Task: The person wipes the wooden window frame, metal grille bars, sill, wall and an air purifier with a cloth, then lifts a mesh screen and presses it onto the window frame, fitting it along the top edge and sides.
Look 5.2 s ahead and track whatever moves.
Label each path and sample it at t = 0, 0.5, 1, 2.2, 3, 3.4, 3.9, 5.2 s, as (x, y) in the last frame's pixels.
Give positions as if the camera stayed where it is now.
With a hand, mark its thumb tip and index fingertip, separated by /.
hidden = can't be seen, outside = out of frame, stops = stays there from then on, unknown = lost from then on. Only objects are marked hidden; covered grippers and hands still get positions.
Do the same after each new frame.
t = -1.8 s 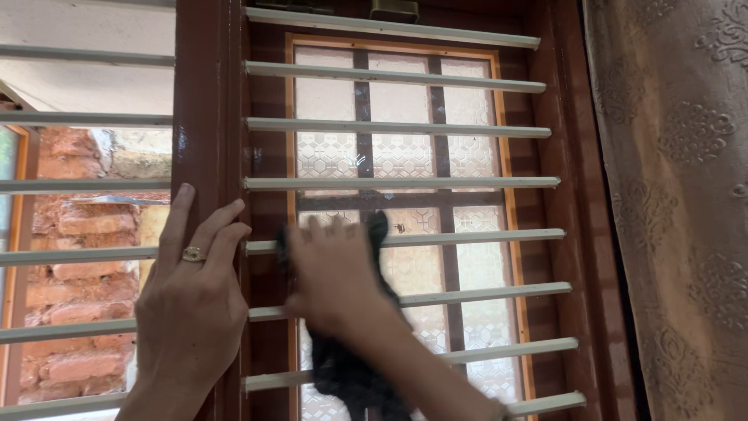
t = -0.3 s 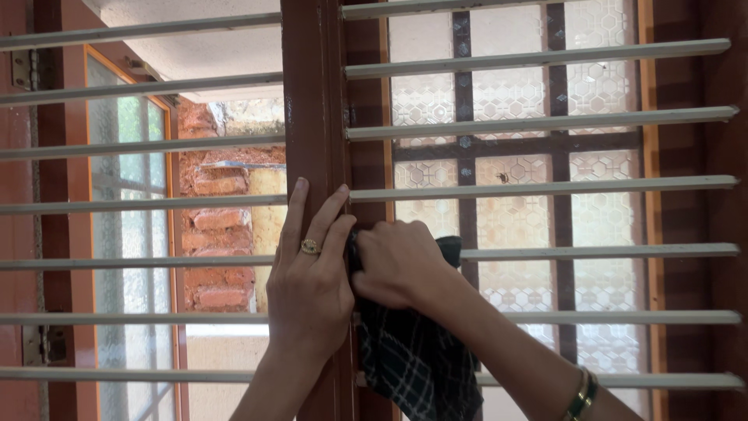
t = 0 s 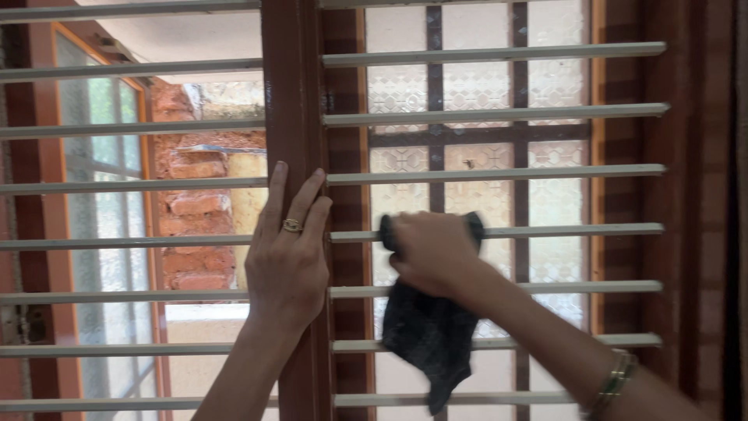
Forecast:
dark green checked cloth: (430, 306) (627, 311) (396, 320) (407, 343) (567, 363) (599, 364) (416, 370) outside
left hand: (314, 226)/(325, 200) (311, 266)/(328, 227) (316, 266)/(330, 229) (324, 283)/(333, 259) (323, 283)/(331, 262) (317, 317)/(330, 290) (315, 318)/(327, 285) (323, 367)/(269, 325)
right hand: (397, 260)/(410, 241) (574, 242)/(586, 239) (346, 269)/(347, 233) (391, 350)/(363, 283) (523, 313)/(530, 279) (545, 304)/(546, 287) (385, 327)/(372, 276) (346, 392)/(354, 337)

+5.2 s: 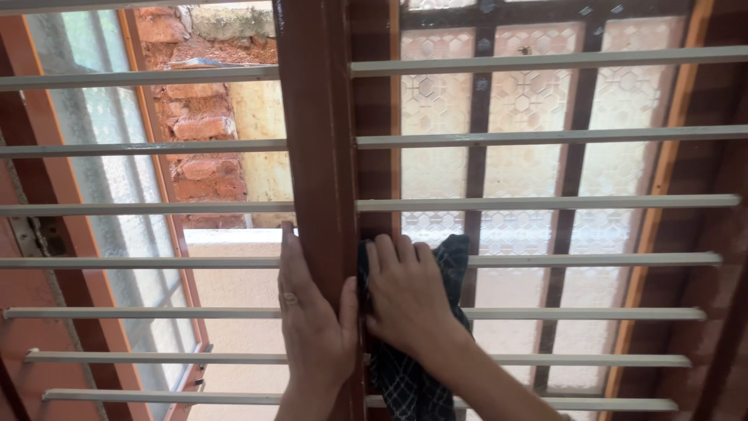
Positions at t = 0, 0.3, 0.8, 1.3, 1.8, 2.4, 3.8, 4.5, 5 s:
dark green checked cloth: (418, 333) (413, 335) (422, 343) (546, 335) (632, 328) (551, 335) (415, 389) (633, 380) (442, 381)
left hand: (349, 278)/(291, 236) (354, 288)/(342, 241) (359, 293)/(367, 249) (341, 299)/(361, 247) (343, 308)/(354, 270) (338, 304)/(356, 270) (345, 312)/(361, 285) (338, 318)/(356, 290) (335, 317)/(356, 289)
right hand: (371, 303)/(378, 252) (374, 283)/(389, 265) (373, 283)/(389, 263) (516, 275)/(523, 250) (560, 273)/(577, 245) (513, 272)/(506, 254) (363, 335)/(373, 307) (575, 324)/(585, 295) (418, 354)/(408, 304)

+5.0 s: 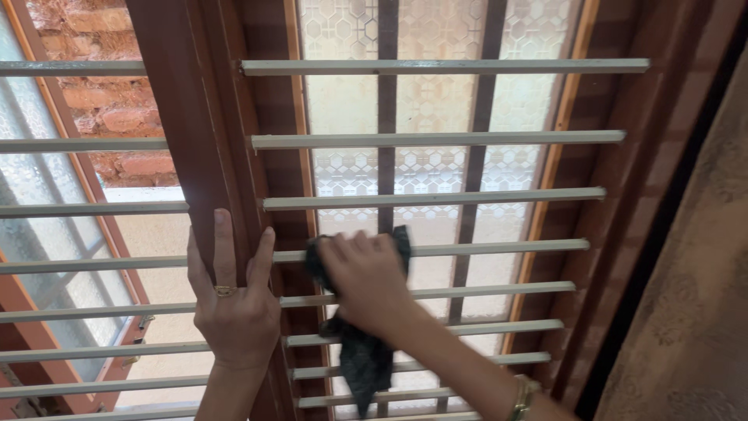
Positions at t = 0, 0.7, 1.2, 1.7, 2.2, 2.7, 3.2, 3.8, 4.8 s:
dark green checked cloth: (362, 316) (534, 295) (361, 330) (336, 364) (533, 344) (321, 352) (539, 338) (353, 345) (527, 373)
left hand: (248, 261)/(269, 232) (247, 290)/(264, 254) (259, 299)/(275, 264) (263, 298)/(281, 271) (262, 296)/(279, 278) (263, 295)/(279, 278) (263, 305)/(280, 284) (270, 311)/(286, 290) (268, 335)/(286, 306)
right hand: (342, 294)/(329, 246) (508, 274)/(562, 245) (338, 355)/(321, 294) (291, 323)/(303, 295) (508, 301)/(513, 277) (306, 335)/(303, 297) (523, 310)/(528, 278) (343, 386)/(334, 336) (512, 340)/(519, 321)

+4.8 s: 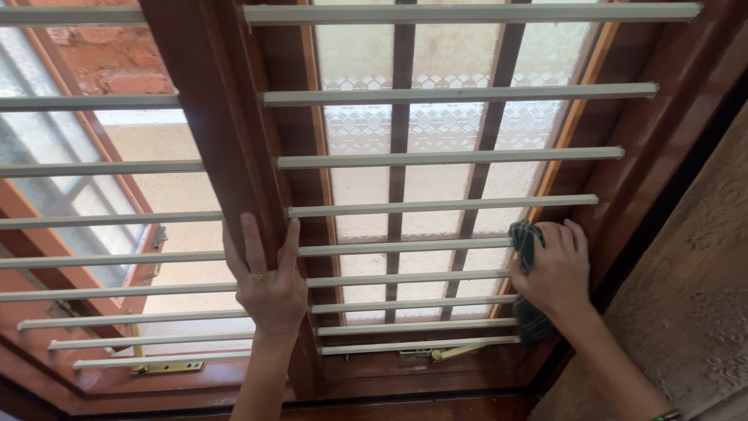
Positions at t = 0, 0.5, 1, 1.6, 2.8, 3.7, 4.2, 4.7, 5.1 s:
dark green checked cloth: (532, 283) (333, 286) (539, 279) (368, 302) (466, 310) (528, 301) (372, 328) (353, 346) (506, 335)
left hand: (280, 244)/(296, 217) (281, 245)/(298, 224) (282, 252)/(300, 228) (287, 261)/(305, 239) (288, 262)/(304, 243) (290, 260)/(304, 241) (289, 262)/(306, 241) (288, 262)/(305, 238) (288, 268)/(306, 238)
right hand: (521, 254)/(530, 235) (309, 278)/(303, 238) (519, 268)/(525, 227) (365, 331)/(342, 291) (444, 289)/(445, 265) (512, 300)/(512, 264) (359, 340)/(338, 300) (319, 322)/(319, 294) (484, 313)/(484, 280)

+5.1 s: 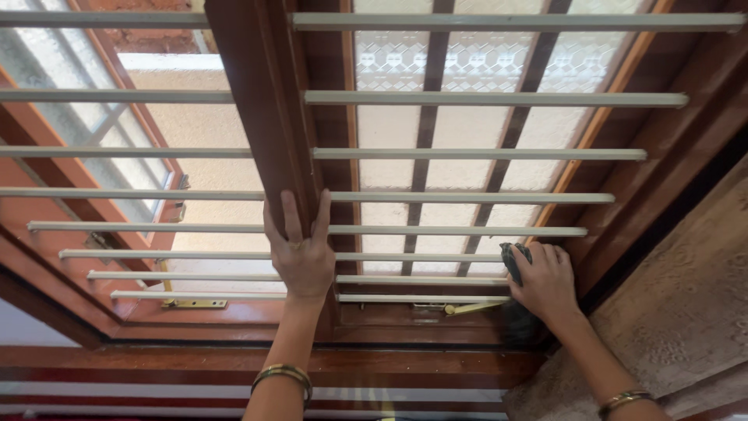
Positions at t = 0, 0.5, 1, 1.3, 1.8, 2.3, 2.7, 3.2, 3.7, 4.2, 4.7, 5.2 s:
dark green checked cloth: (524, 295) (406, 279) (468, 300) (536, 277) (406, 298) (387, 300) (413, 321) (515, 297) (378, 319) (524, 296) (385, 313) (459, 329)
left hand: (310, 212)/(328, 182) (312, 218)/(329, 188) (312, 218)/(329, 189) (318, 230)/(335, 207) (319, 232)/(336, 209) (317, 233)/(335, 210) (318, 231)/(336, 209) (317, 241)/(336, 215) stops
right hand: (502, 273)/(505, 240) (382, 287)/(375, 247) (454, 280)/(456, 245) (521, 285)/(521, 249) (392, 302)/(382, 276) (344, 293)/(341, 266) (401, 293)/(400, 265) (480, 291)/(482, 264) (369, 296)/(357, 262) (513, 303)/(512, 269) (355, 326)/(339, 279) (454, 312)/(440, 276)

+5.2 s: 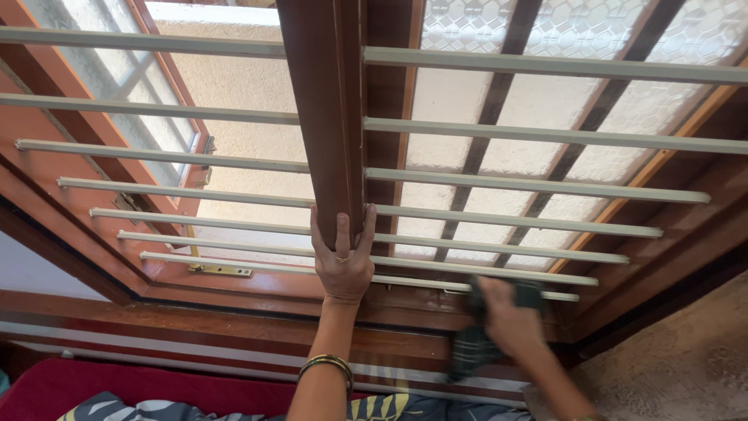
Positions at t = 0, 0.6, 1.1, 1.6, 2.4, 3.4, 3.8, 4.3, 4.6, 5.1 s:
dark green checked cloth: (491, 322) (452, 310) (466, 325) (552, 349) (526, 338) (530, 343) (501, 351) (448, 360) (580, 388) (588, 329)
left hand: (352, 221)/(378, 194) (355, 219)/(378, 193) (356, 220)/(376, 196) (356, 220)/(376, 195) (356, 221)/(377, 196) (352, 224)/(377, 199) (353, 226)/(378, 200) (354, 226)/(377, 199) (355, 226)/(375, 198) (354, 236)/(379, 192)
right hand: (486, 304)/(475, 265) (427, 307)/(414, 259) (468, 301)/(470, 268) (502, 303)/(515, 304) (535, 307)/(527, 276) (534, 320)/(545, 275) (457, 342)/(464, 301) (470, 353)/(456, 312) (589, 368)/(562, 335) (626, 309)/(639, 269)

